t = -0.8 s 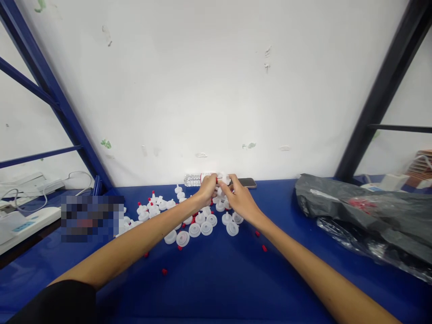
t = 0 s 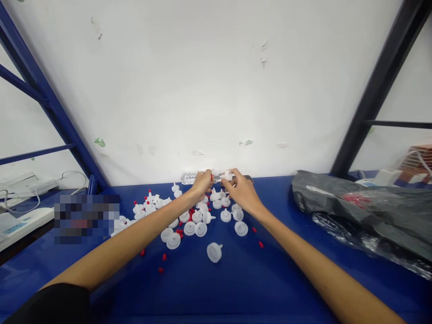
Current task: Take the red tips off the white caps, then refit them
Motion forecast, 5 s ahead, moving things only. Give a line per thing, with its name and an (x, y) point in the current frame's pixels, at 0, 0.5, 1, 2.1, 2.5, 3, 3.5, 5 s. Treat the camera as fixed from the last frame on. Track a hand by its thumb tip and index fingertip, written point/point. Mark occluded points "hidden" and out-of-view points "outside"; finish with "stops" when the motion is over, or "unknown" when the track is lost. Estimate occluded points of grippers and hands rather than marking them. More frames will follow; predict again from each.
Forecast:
white nozzle cap: (227, 176) (238, 179) hidden hidden hidden hidden hidden hidden
left hand: (217, 169)/(217, 171) (218, 173)/(218, 176) (218, 176)/(217, 177) (213, 189)/(209, 191) (215, 181)/(212, 186) (205, 189)/(200, 191) (151, 197)/(149, 194) (152, 201)/(148, 203)
right hand: (224, 180)/(224, 177) (236, 185)/(237, 185) (238, 186)/(235, 186) (234, 182)/(230, 184) (217, 190)/(215, 189) (222, 184)/(225, 194) (222, 184)/(224, 194) (222, 187)/(223, 197)

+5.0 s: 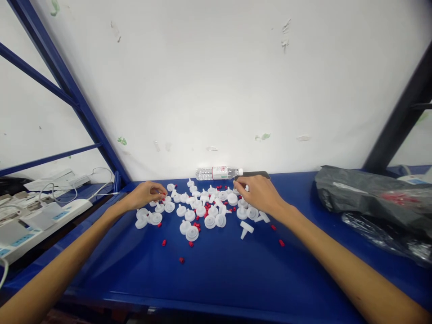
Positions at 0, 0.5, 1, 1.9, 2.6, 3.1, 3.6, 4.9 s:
white nozzle cap: hidden hidden hidden hidden (167, 197) (170, 187) (223, 175) hidden
left hand: (169, 195)/(166, 197) (174, 187)/(170, 188) (205, 187)/(200, 188) (163, 198)/(162, 196) (170, 193)/(166, 196) (174, 183)/(170, 185) (220, 175)/(222, 178) (180, 185)/(178, 183)
right hand: (238, 183)/(239, 192) (237, 183)/(240, 193) (237, 183)/(241, 193) (237, 185)/(242, 196) (236, 185)/(240, 196) (235, 183)/(234, 189) (219, 182)/(223, 172) (238, 179)/(241, 186)

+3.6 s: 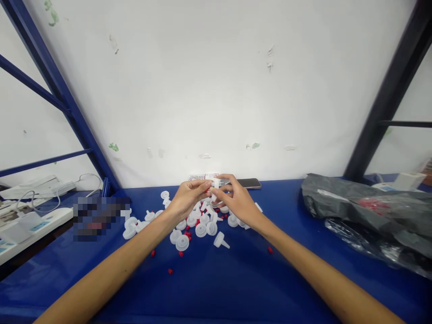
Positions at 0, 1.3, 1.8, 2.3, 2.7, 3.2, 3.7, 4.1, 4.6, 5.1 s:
left hand: (212, 183)/(214, 185) (172, 193)/(170, 190) (188, 191)/(188, 187) (204, 198)/(209, 196) (207, 197)/(209, 198) (165, 176)/(163, 177) (149, 184)/(148, 185) (160, 184)/(160, 185) (178, 185)/(178, 182) (189, 185)/(190, 183)
right hand: (211, 190)/(215, 180) (230, 187)/(232, 194) (231, 186)/(234, 196) (230, 188)/(234, 197) (246, 179)/(246, 186) (259, 178)/(263, 189) (256, 181)/(260, 191) (255, 182)/(259, 192) stops

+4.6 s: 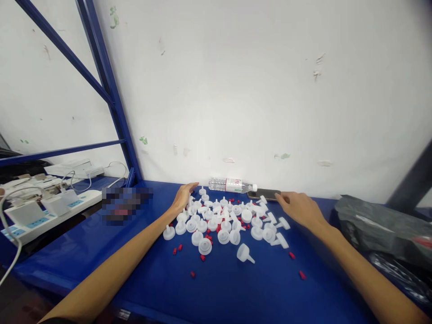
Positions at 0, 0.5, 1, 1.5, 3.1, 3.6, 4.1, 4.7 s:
left hand: (199, 184)/(199, 181) (211, 186)/(211, 184) (189, 189)/(186, 186) (190, 195)/(187, 190) unknown
right hand: (279, 195)/(281, 206) (280, 194)/(285, 206) (278, 201)/(281, 209) (277, 205)/(280, 211) (277, 206)/(280, 212) (277, 206)/(280, 213) (283, 204)/(284, 210) (240, 254)/(233, 243)

